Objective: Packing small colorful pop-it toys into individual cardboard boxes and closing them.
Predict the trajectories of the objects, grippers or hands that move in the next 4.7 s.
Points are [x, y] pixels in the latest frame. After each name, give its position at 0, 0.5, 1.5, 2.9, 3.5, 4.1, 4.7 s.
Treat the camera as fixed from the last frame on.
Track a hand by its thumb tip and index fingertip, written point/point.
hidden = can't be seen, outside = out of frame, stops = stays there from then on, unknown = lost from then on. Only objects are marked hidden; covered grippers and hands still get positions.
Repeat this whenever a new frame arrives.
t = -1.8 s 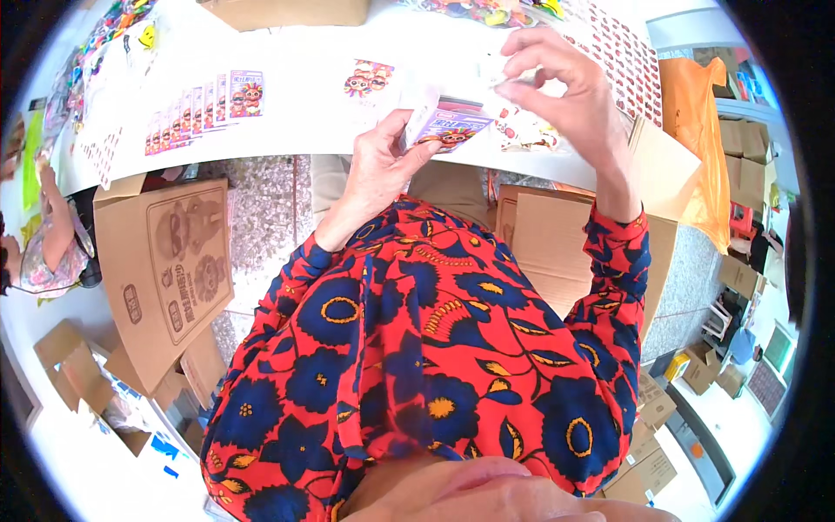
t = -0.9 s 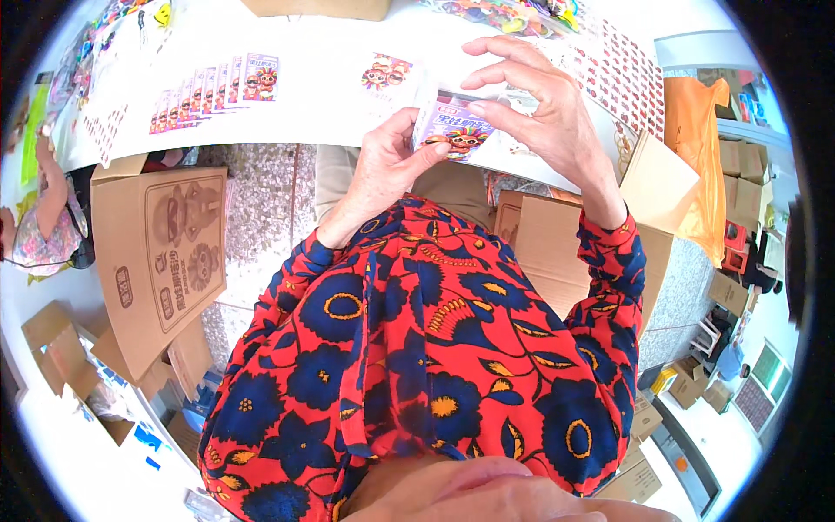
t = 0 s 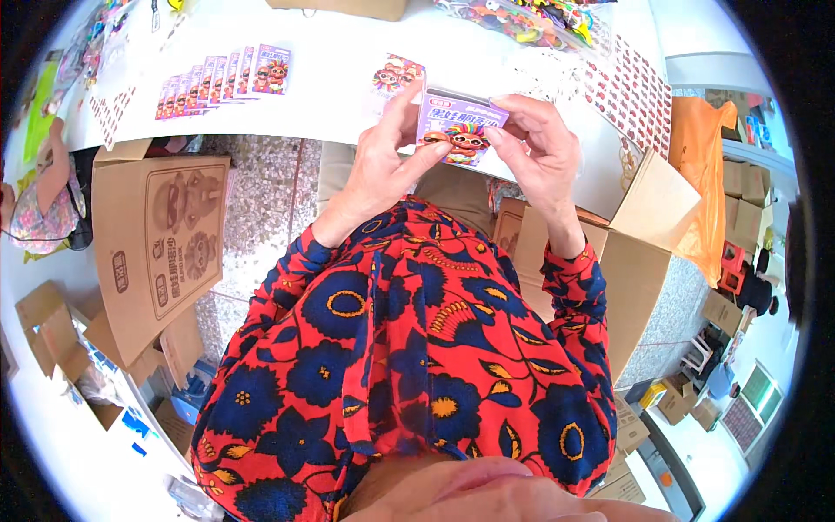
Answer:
purple cartoon box: [459, 129] [463, 129] [458, 143] [449, 147] [435, 149] [430, 159] [420, 207]
left hand: [445, 148]/[438, 104] [439, 150]/[423, 85] [427, 161]/[435, 109] [420, 156]/[425, 109] [419, 142]/[412, 98] [414, 146]/[417, 117] [405, 187]/[405, 165]
right hand: [487, 136]/[497, 99] [492, 139]/[502, 103] [482, 152]/[477, 113] [481, 151]/[474, 95] [468, 142]/[459, 107] [468, 147]/[450, 120] [442, 186]/[429, 169]

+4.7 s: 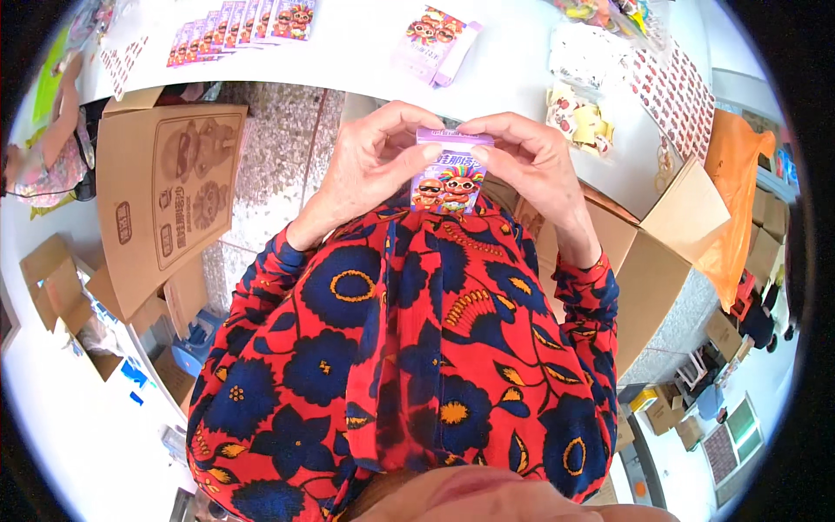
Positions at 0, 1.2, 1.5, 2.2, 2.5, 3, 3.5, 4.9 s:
purple cartoon box: [449, 174] [433, 209] [434, 209] [439, 215] [425, 211] [311, 35] [282, 5] [285, 13]
purple cartoon box: [432, 42] [432, 42] [432, 42] [432, 42] [432, 42] [432, 42] [432, 42] [475, 27]
left hand: [434, 150]/[436, 125] [431, 170]/[426, 171] [431, 171]/[426, 172] [426, 195]/[437, 179] [415, 198]/[427, 181] [346, 46]/[323, 12] [322, 18]/outside [458, 64]/outside
right hand: [476, 154]/[463, 134] [462, 180]/[451, 174] [462, 181]/[450, 174] [475, 199]/[462, 184] [471, 205]/[452, 183] [460, 113]/[457, 77] [466, 136]/[458, 118] [496, 73]/[492, 54]

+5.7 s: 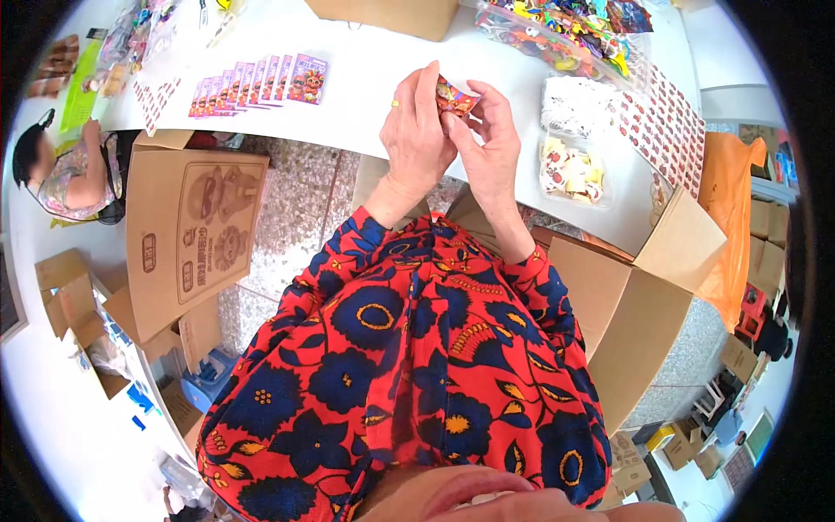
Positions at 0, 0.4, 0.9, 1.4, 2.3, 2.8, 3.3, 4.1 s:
purple cartoon box: [453, 100] [470, 118] [474, 134] [457, 151] [467, 170] [461, 165] [468, 170] [460, 170]
left hand: [455, 115]/[429, 63] [480, 151]/[441, 68] [470, 176]/[462, 95] [469, 163]/[446, 114] [456, 160]/[457, 126] [475, 177]/[465, 136] [476, 181]/[477, 151] [472, 181]/[469, 165]
right hand: [447, 117]/[468, 85] [494, 115]/[500, 84] [485, 126]/[487, 89] [474, 142]/[471, 126] [486, 155]/[487, 149] [484, 156]/[486, 146] [486, 160]/[497, 95] [479, 154]/[465, 128]

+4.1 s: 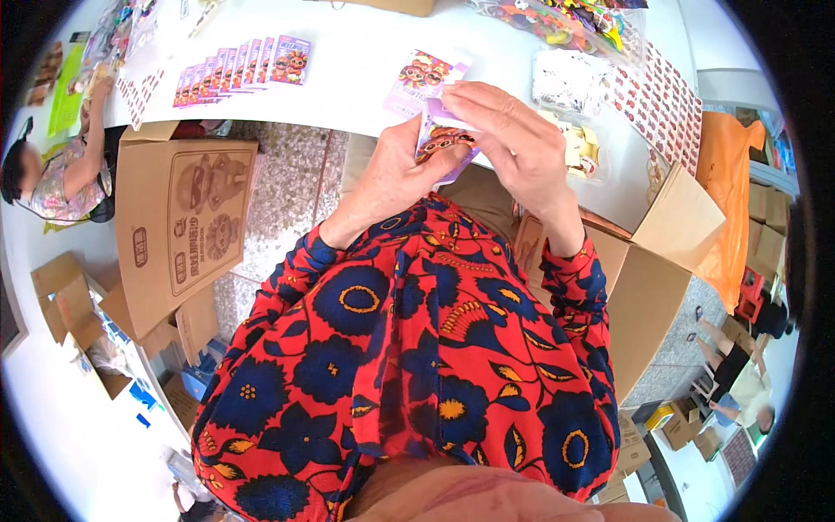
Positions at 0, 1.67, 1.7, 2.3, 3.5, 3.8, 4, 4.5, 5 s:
purple cartoon box: [446, 141] [448, 166] [448, 165] [451, 153] [394, 87] [396, 86] [405, 81] [439, 93] [449, 98]
silver foil packet: hidden hidden hidden hidden outside outside outside [478, 1] [506, 34]
left hand: [461, 155]/[457, 138] [465, 174]/[472, 149] [464, 172]/[471, 147] [454, 152]/[450, 112] [408, 113]/[406, 90] [406, 108]/[403, 84] [413, 109]/[413, 80] [450, 125]/[438, 81] [456, 127]/[444, 83]
right hand: [467, 125]/[451, 98] [477, 159]/[455, 120] [477, 158]/[455, 118] [488, 123]/[471, 105] outside outside outside [542, 5]/outside [556, 50]/[556, 34]

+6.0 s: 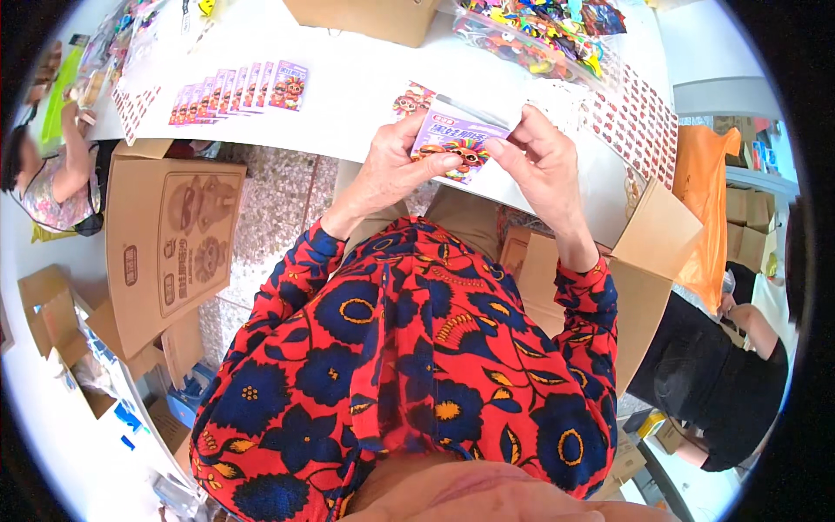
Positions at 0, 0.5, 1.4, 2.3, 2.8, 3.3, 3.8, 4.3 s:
purple cartoon box: [458, 141] [462, 147] [443, 114] [418, 101] [421, 107] [420, 105] [436, 115] [447, 129]
silver foil packet: [470, 112] [470, 121] [447, 97] [419, 85] [421, 91] [422, 90] [437, 98] [449, 109]
yellow plastic toy: hidden hidden hidden hidden hidden hidden [595, 15] [560, 10]
green and blue toy car: hidden hidden hidden hidden hidden hidden outside [600, 3]
left hand: [456, 162]/[456, 133] [440, 140]/[444, 118] [451, 137]/[442, 110] [430, 118]/[420, 95] [430, 125]/[421, 100] [430, 125]/[421, 100] [443, 135]/[437, 105] [451, 157]/[445, 118]
right hand: [486, 146]/[485, 116] [483, 155]/[484, 129] [472, 119]/[469, 93] [578, 16]/[588, 15] outside outside outside outside

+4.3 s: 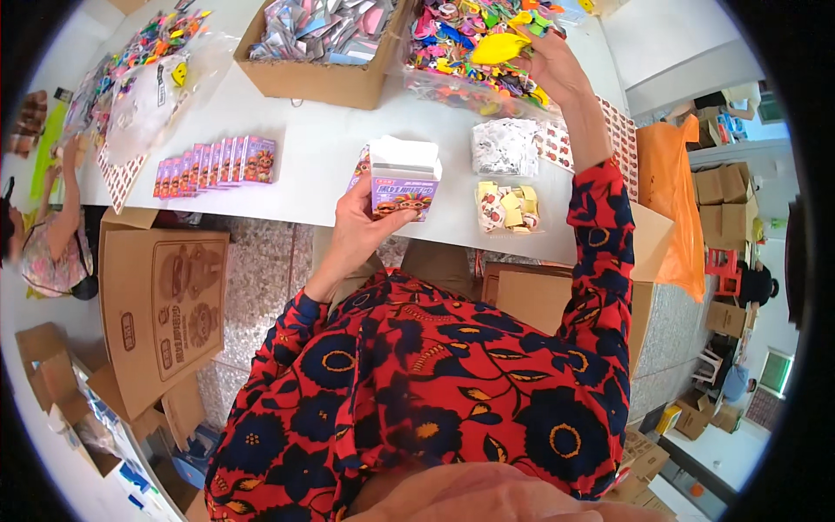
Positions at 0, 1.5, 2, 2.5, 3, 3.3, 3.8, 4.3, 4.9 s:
purple cartoon box: [403, 189] [421, 210] [409, 205] [398, 202] [398, 217] [409, 228] [408, 214] [406, 213] [411, 208]
yellow plastic toy: [498, 48] [432, 170] [433, 168] [414, 185] [421, 213] [424, 211] [429, 208] [408, 194] hidden
green and blue toy car: [535, 31] [478, 141] [522, 178] [478, 206] [453, 239] [450, 250] [477, 205] [431, 192] [417, 189]
left hand: [410, 214]/[400, 178] [427, 235]/[417, 200] [419, 230]/[409, 188] [411, 225]/[396, 196] [406, 226]/[403, 201] [411, 234]/[412, 209] [417, 232]/[403, 200] stops
right hand: [527, 28]/[515, 21] [451, 141]/[434, 128] [492, 173]/[465, 157] [467, 220]/[430, 179] [450, 260]/[421, 225] [454, 266]/[428, 231] [471, 226]/[456, 189] [454, 196]/[445, 174] [449, 193]/[441, 180]

